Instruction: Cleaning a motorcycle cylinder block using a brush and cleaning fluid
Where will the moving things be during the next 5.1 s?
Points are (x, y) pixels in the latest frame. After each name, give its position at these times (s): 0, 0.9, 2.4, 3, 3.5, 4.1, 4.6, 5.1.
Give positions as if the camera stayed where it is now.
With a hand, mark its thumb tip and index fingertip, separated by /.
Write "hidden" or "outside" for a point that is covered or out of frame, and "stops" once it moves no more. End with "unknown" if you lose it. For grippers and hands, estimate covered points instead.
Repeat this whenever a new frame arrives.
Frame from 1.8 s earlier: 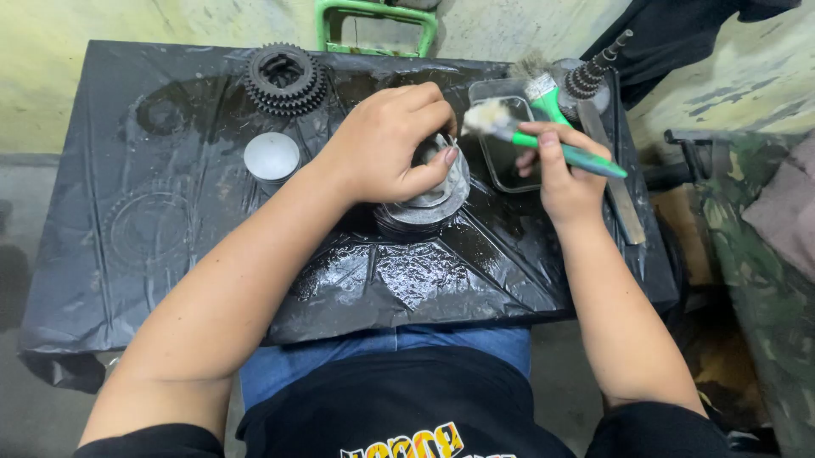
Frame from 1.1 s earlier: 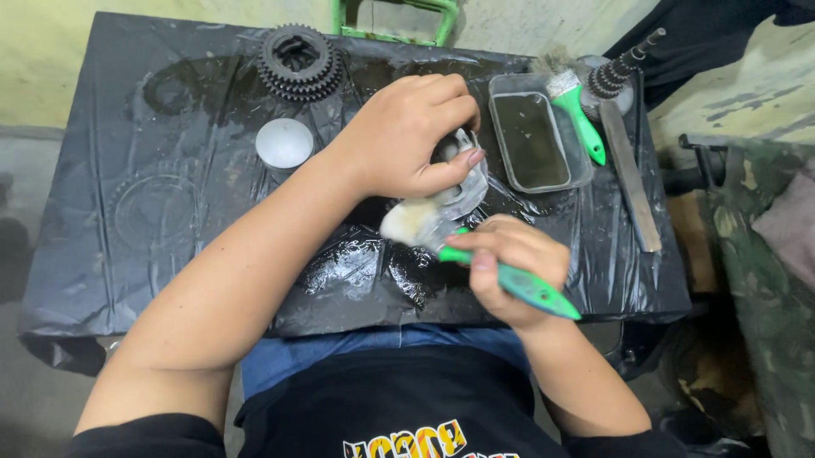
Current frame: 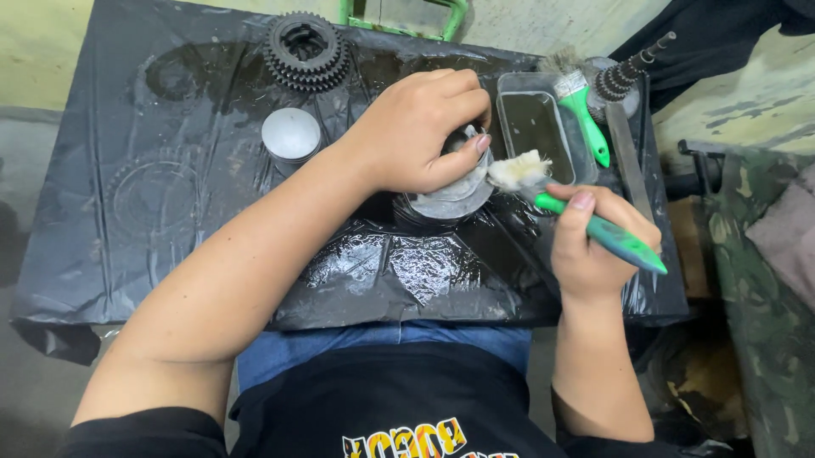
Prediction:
green-handled paintbrush with white bristles: (573, 214) (617, 217) (542, 231) (534, 245) (589, 208) (577, 202) (589, 205) (446, 276)
left hand: (485, 142)/(475, 129) (482, 146)/(477, 126) (473, 157)/(489, 120) (472, 158)/(488, 118) (474, 174)/(494, 115) (483, 177)/(479, 124) (475, 178)/(473, 122) (470, 154)/(475, 121)
right hand: (585, 190)/(554, 191) (628, 198)/(594, 199) (545, 215)/(523, 210) (538, 241)/(515, 229) (601, 190)/(572, 186) (584, 180)/(552, 184) (601, 199)/(583, 179) (449, 283)/(427, 263)

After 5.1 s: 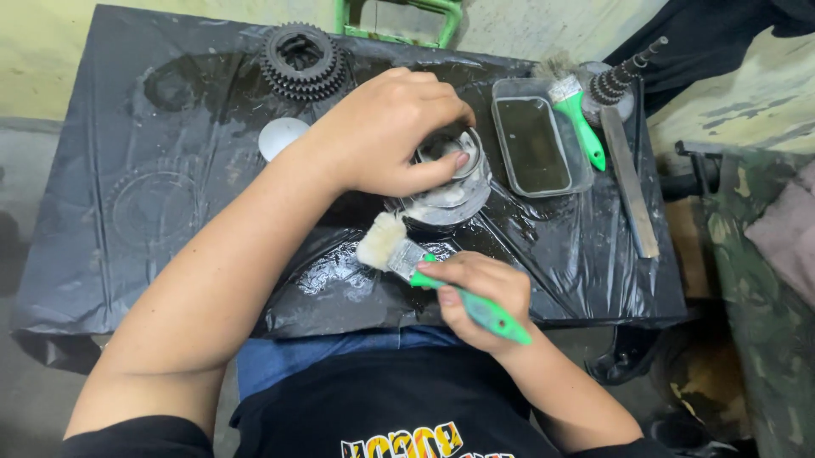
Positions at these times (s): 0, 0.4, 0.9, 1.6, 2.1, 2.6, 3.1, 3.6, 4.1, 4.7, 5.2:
green-handled paintbrush with white bristles: (441, 282) (541, 218) (502, 252) (573, 198) (450, 289) (522, 198) (528, 221) (524, 201) (562, 191) (519, 223) (591, 150)
left hand: (463, 161)/(467, 129) (459, 158)/(465, 127) (460, 157)/(465, 127) (459, 157)/(464, 127) (457, 156)/(465, 126) (458, 158)/(464, 126) (456, 145)/(463, 125) (442, 144)/(465, 127) (441, 140)/(461, 126) (442, 141)/(464, 125) (471, 148)/(466, 125)
right hand: (443, 290)/(422, 269) (559, 194)/(521, 205) (498, 251)/(486, 234) (588, 177)/(551, 185) (439, 316)/(430, 286) (533, 174)/(515, 189) (512, 221)/(506, 208) (533, 195)/(520, 189) (545, 178)/(542, 181) (517, 228)/(500, 229) (594, 131)/(580, 144)

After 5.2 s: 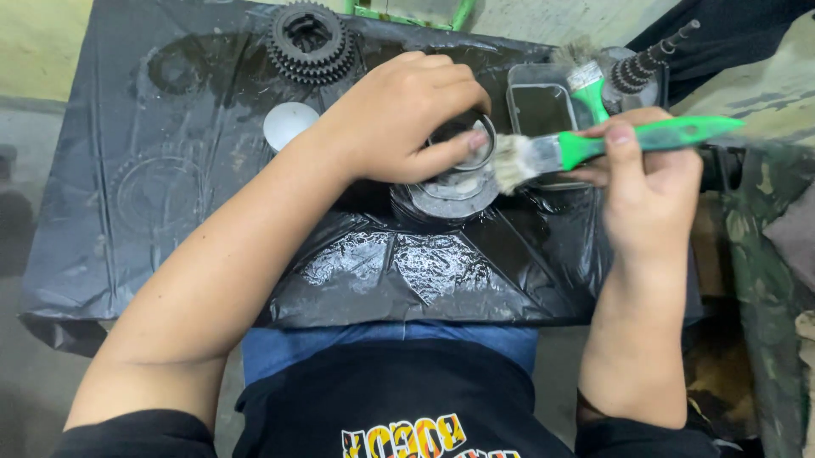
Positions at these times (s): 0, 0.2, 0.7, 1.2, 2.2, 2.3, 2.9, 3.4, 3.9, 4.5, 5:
green-handled paintbrush with white bristles: (611, 144) (645, 172) (687, 191) (689, 187) (462, 243) (485, 216) (532, 213) (429, 287) (572, 210) (445, 293) (595, 185)
finned metal motorcycle cylinder block: (444, 176) (447, 177) (454, 174) (453, 179) (436, 149) stops
left hand: (483, 140)/(479, 114) (504, 161)/(486, 124) (499, 189)/(477, 143) (499, 107)/(463, 107) (405, 63)/(416, 71) (397, 63)/(412, 73) (394, 60)/(410, 78) (396, 65)/(407, 82) (396, 68)/(407, 85) (401, 70)/(405, 87) (402, 74)/(382, 97)
right hand: (616, 123)/(600, 137) (654, 150)/(633, 157) (717, 181)/(697, 168) (709, 178)/(691, 170) (457, 252)/(442, 236) (491, 209)/(476, 206) (522, 222)/(524, 201) (419, 311)/(412, 298) (567, 225)/(555, 215) (438, 311)/(423, 307) (593, 181)/(592, 175)

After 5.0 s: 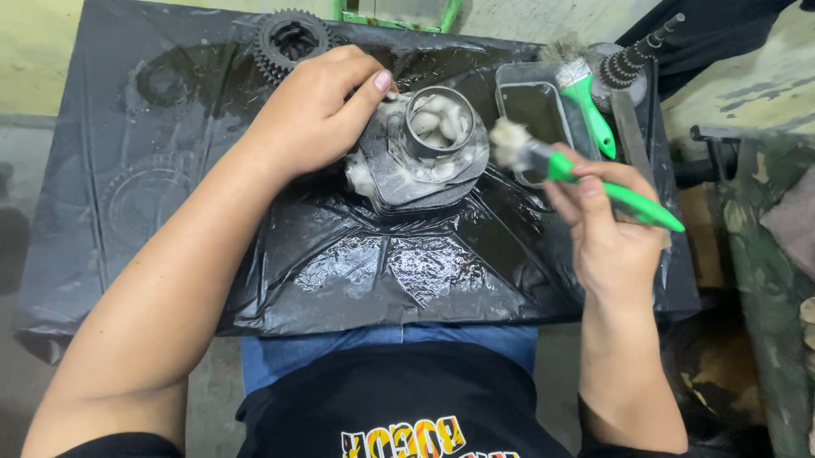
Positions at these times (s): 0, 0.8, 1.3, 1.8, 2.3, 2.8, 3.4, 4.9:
green-handled paintbrush with white bristles: (583, 182) (475, 236) (560, 188) (495, 228) (577, 191) (509, 213) (534, 225) (474, 228)
left hand: (385, 79)/(368, 101) (388, 84)/(382, 96) (387, 83)/(383, 96) (389, 84)/(385, 95) (389, 84)/(385, 95) (390, 85)/(384, 96) (390, 84)/(379, 99) (388, 87)/(388, 97)
right hand: (581, 178)/(580, 173) (488, 250)/(471, 247) (554, 193)/(546, 189) (504, 241)/(484, 235) (579, 196)/(566, 188) (514, 220)/(493, 218) (527, 233)/(508, 228) (478, 232)/(456, 233)

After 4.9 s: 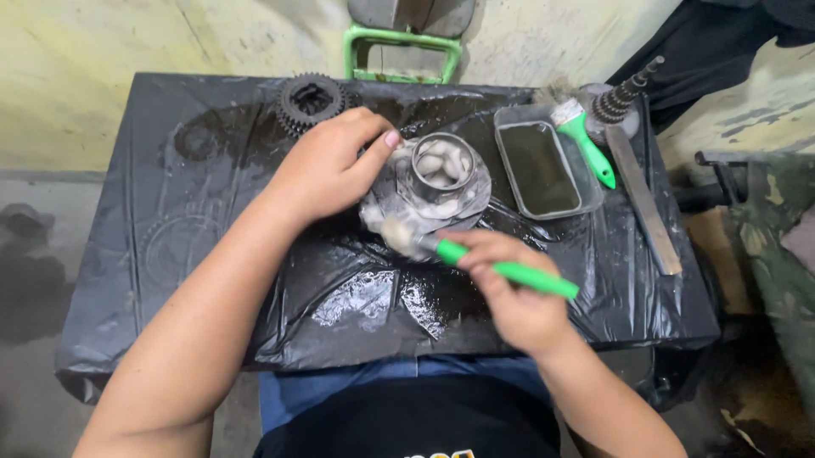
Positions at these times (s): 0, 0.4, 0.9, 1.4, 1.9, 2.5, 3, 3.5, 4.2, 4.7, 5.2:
green-handled paintbrush with white bristles: (475, 261) (576, 216) (453, 289) (542, 228) (512, 279) (561, 224) (490, 273) (376, 196) (396, 105) (540, 125) (457, 244)
left hand: (391, 137)/(392, 144) (391, 134)/(392, 142) (393, 135)/(392, 139) (390, 138)/(391, 140) (391, 137)/(392, 139) (391, 140)/(392, 141) (373, 118)/(386, 117) (306, 80)/(357, 85) (304, 79)/(360, 86) (310, 80)/(359, 88) (315, 80)/(362, 84)
right hand: (478, 265)/(459, 266) (570, 209)/(562, 213) (437, 315)/(426, 288) (536, 227)/(540, 218) (505, 288)/(499, 282) (555, 220)/(546, 222) (472, 273)/(466, 275) (361, 198)/(358, 193) (372, 88)/(431, 115) (531, 105)/(525, 136) (441, 243)/(438, 240)

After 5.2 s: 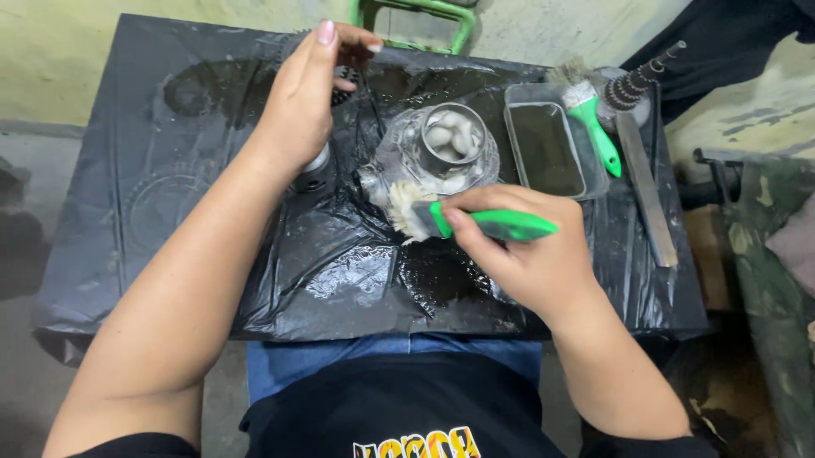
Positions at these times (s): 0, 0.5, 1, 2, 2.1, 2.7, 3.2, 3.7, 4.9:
green-handled paintbrush with white bristles: (469, 220) (383, 150) (380, 130) (493, 228) (537, 211) (555, 167) (558, 213) (531, 215) (517, 223)
left hand: (327, 33)/(375, 44) (315, 32)/(370, 46) (320, 34)/(371, 47) (315, 34)/(370, 46) (318, 34)/(371, 48) (325, 35)/(372, 49) (326, 35)/(373, 51) (329, 39)/(377, 56) (344, 43)/(383, 62)
right hand: (452, 218)/(448, 215) (361, 127)/(407, 151) (361, 103)/(388, 122) (489, 219)/(483, 225) (537, 196)/(528, 214) (560, 194)/(560, 167) (586, 210)/(557, 212) (554, 207)/(535, 214) (540, 225)/(517, 226)

